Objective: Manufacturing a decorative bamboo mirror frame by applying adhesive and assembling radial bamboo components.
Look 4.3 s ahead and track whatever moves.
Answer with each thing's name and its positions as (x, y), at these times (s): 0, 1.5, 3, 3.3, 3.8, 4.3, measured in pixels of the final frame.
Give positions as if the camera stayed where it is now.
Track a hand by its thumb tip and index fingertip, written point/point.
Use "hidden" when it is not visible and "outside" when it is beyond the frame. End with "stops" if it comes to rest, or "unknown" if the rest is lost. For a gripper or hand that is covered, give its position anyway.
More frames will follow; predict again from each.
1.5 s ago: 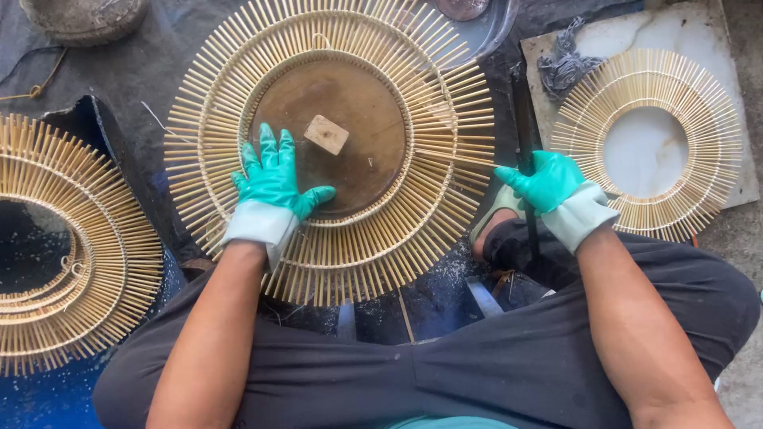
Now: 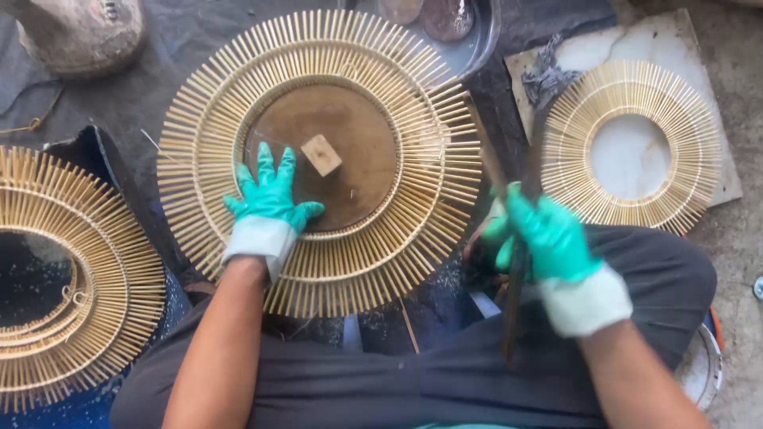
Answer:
large bamboo sunburst frame with wooden centre disc: (320, 158) (321, 145) (302, 142) (303, 137) (306, 140) (300, 133)
long dark metal blade: (523, 232) (515, 173) (494, 178) (507, 169) (498, 173) (491, 183)
thin bamboo measuring stick: (495, 173) (501, 170) (481, 178) (485, 164) (482, 169) (475, 179)
left hand: (321, 213)/(287, 150) (319, 205)/(284, 144) (316, 200)/(268, 132) (308, 191)/(269, 136) (316, 201)/(271, 132) (309, 184)/(279, 144)
right hand: (514, 198)/(499, 198) (492, 172)/(499, 175) (476, 175)/(489, 168) (484, 167)/(496, 174) (478, 170)/(490, 175) (468, 182)/(478, 188)

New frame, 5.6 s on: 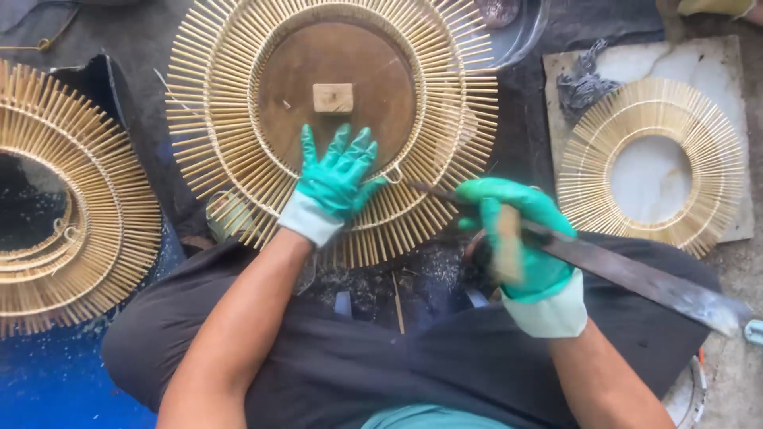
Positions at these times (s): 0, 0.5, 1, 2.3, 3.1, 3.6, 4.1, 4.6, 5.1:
large bamboo sunburst frame with wooden centre disc: (333, 99) (339, 106) (348, 105) (332, 94) (339, 95) (353, 100) (342, 98) stops
long dark metal blade: (578, 253) (533, 188) (514, 200) (570, 227) (566, 237) (588, 228) (529, 180) (528, 180) (589, 200)
thin bamboo measuring stick: (509, 236) (521, 194) (496, 211) (460, 194) (482, 199) (503, 192) (505, 179) (502, 186) (493, 181)
left hand: (379, 181)/(374, 141) (385, 193)/(368, 139) (400, 182)/(382, 152) (398, 163)/(384, 125) (393, 171)/(385, 136) (385, 182)/(385, 146) (393, 177)/(375, 126) (382, 176)/(373, 132) (397, 168)/(383, 128)
right hand: (481, 209)/(477, 187) (503, 198)/(508, 197) (476, 199)/(474, 210) (475, 197)/(465, 190) (491, 195)/(492, 179) (516, 188)/(515, 177) (499, 171)/(503, 184) (495, 176)/(499, 188) (518, 174)/(511, 169)

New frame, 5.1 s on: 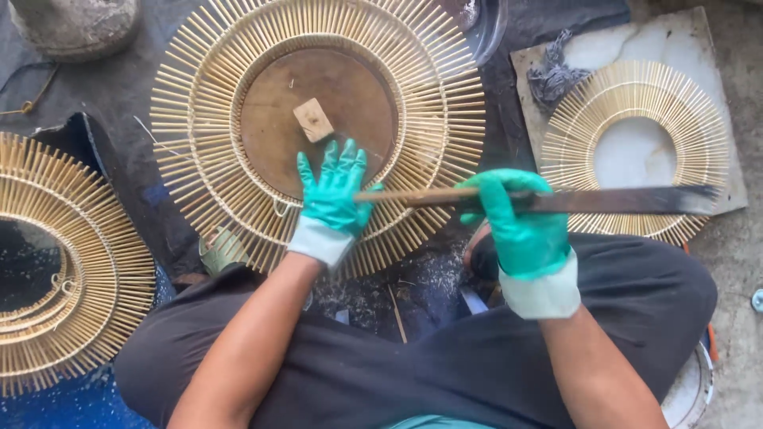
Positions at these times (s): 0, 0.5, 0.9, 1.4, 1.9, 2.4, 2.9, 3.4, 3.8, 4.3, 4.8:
large bamboo sunburst frame with wooden centre disc: (317, 123) (326, 126) (331, 125) (333, 126) (333, 137) (338, 137) (340, 129) (343, 140) stops
long dark metal blade: (560, 201) (581, 193) (539, 170) (525, 180) (609, 233) (605, 238) (596, 204) (532, 175) (530, 174) (599, 178) (619, 203)
thin bamboo measuring stick: (465, 193) (483, 182) (523, 173) (510, 189) (488, 215) (497, 213) (494, 188) (521, 172) (518, 176) (499, 169) (513, 193)
left hand: (377, 186)/(359, 150) (366, 198)/(358, 161) (360, 191)/(309, 144) (359, 192)/(314, 140) (353, 195)/(314, 138) (348, 198)/(317, 134) (353, 201)/(323, 134) (355, 206)/(314, 139) (353, 207)/(313, 138) stops
right hand: (488, 183)/(482, 179) (508, 177)/(502, 174) (508, 164)/(523, 174) (497, 175)/(505, 183) (507, 201)/(500, 193) (515, 203)/(512, 195) (517, 184)/(511, 177) (508, 161)/(516, 171) (504, 165)/(512, 175) (542, 166)/(527, 164) (533, 184)/(516, 183)

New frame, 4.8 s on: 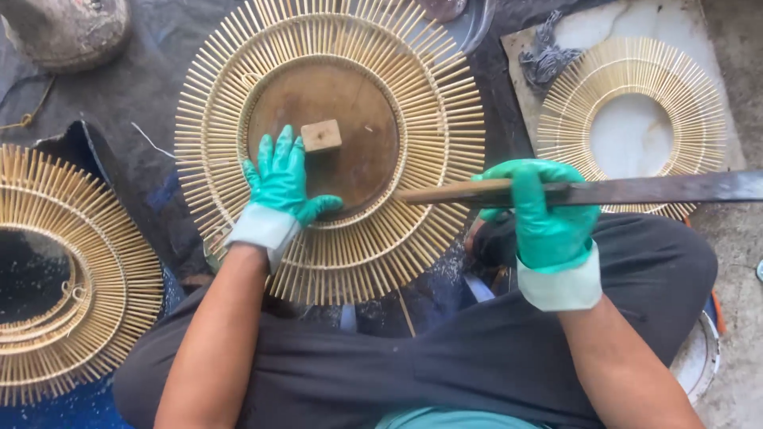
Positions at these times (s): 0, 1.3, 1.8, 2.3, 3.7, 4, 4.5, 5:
large bamboo sunburst frame with wooden centre disc: (327, 141) (321, 151) (314, 154) (310, 157) (301, 147) stops
long dark metal blade: (602, 192) (515, 135) (516, 127) (507, 135) (494, 144) (496, 145) (512, 253) (493, 277)
thin bamboo measuring stick: (495, 187) (507, 146) (505, 138) (501, 144) (481, 143) (483, 144) (480, 182) (468, 233)
left hand: (338, 211)/(295, 141) (330, 201)/(291, 136) (335, 199)/(284, 135) (325, 201)/(281, 133) (321, 193)/(276, 127) (319, 195)/(276, 127) (321, 186)/(269, 125) (321, 187)/(270, 123)
right hand: (513, 176)/(497, 176) (487, 138)/(501, 143) (485, 130)/(497, 139) (481, 136)/(495, 142) (469, 134)/(479, 142) (469, 134)/(478, 143) (502, 175)/(469, 190) (472, 224)/(436, 227)

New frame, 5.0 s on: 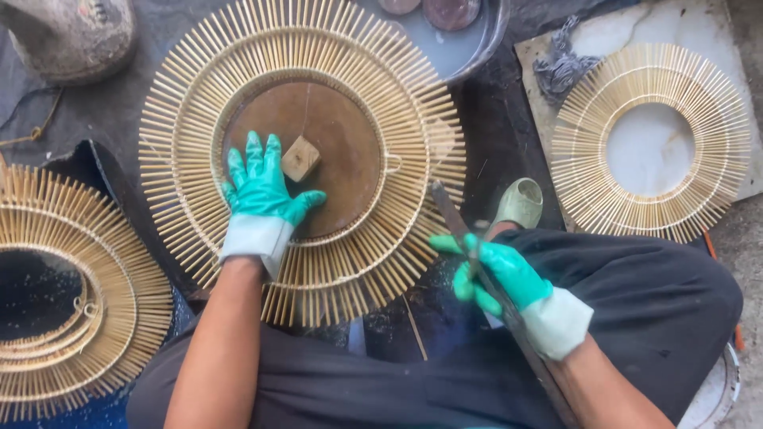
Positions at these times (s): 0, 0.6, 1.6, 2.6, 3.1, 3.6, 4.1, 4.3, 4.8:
long dark metal blade: (501, 300) (503, 296) (496, 282) (491, 321) (525, 227) (515, 192) (510, 194) (507, 201) (491, 210)
thin bamboo measuring stick: (475, 253) (483, 252) (505, 222) (490, 268) (496, 211) (504, 197) (503, 197) (501, 200) (487, 198)
left hand: (323, 201)/(270, 137) (332, 200)/(270, 141) (327, 206)/(276, 138) (341, 214)/(282, 149) (338, 209)/(281, 153) (344, 213)/(285, 157) (343, 210)/(282, 155) (338, 213)/(283, 153) (330, 211)/(274, 145)
right hand: (478, 244)/(440, 245) (479, 234)/(440, 233) (482, 215)/(444, 214) (478, 266)/(437, 260) (507, 206)/(505, 208) (489, 191)/(500, 188) (486, 187)/(496, 186) (486, 193)/(495, 192) (479, 190)/(484, 189)

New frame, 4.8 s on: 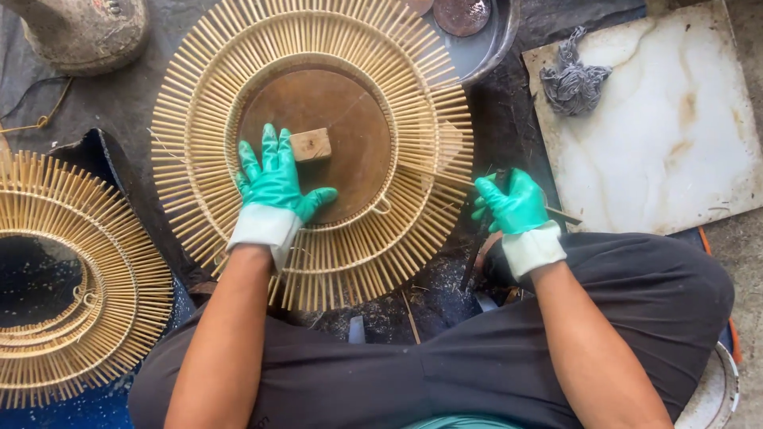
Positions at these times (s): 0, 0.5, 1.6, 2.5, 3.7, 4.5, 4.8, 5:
large bamboo sunburst frame with wooden centre disc: (312, 144) (311, 147) (318, 139) (324, 137) (326, 138) (336, 142) stops
long dark metal blade: (492, 203) (495, 203) (513, 180) (525, 282) (560, 182) (537, 160) (551, 188) (526, 281)
thin bamboo measuring stick: (489, 191) (489, 192) (504, 189) (493, 217) (524, 169) (526, 162) (521, 173) (518, 207)
left hand: (333, 199)/(280, 131) (332, 200)/(279, 132) (343, 193)/(280, 124) (350, 189)/(292, 122) (342, 188)/(305, 124) (347, 198)/(311, 125) stops
right hand: (481, 182)/(486, 182) (480, 185)/(487, 183) (491, 182)/(498, 178) (518, 213)/(486, 230) (540, 165)/(543, 146) (515, 156)/(522, 136) (539, 163)/(531, 158) (520, 216)/(482, 218)

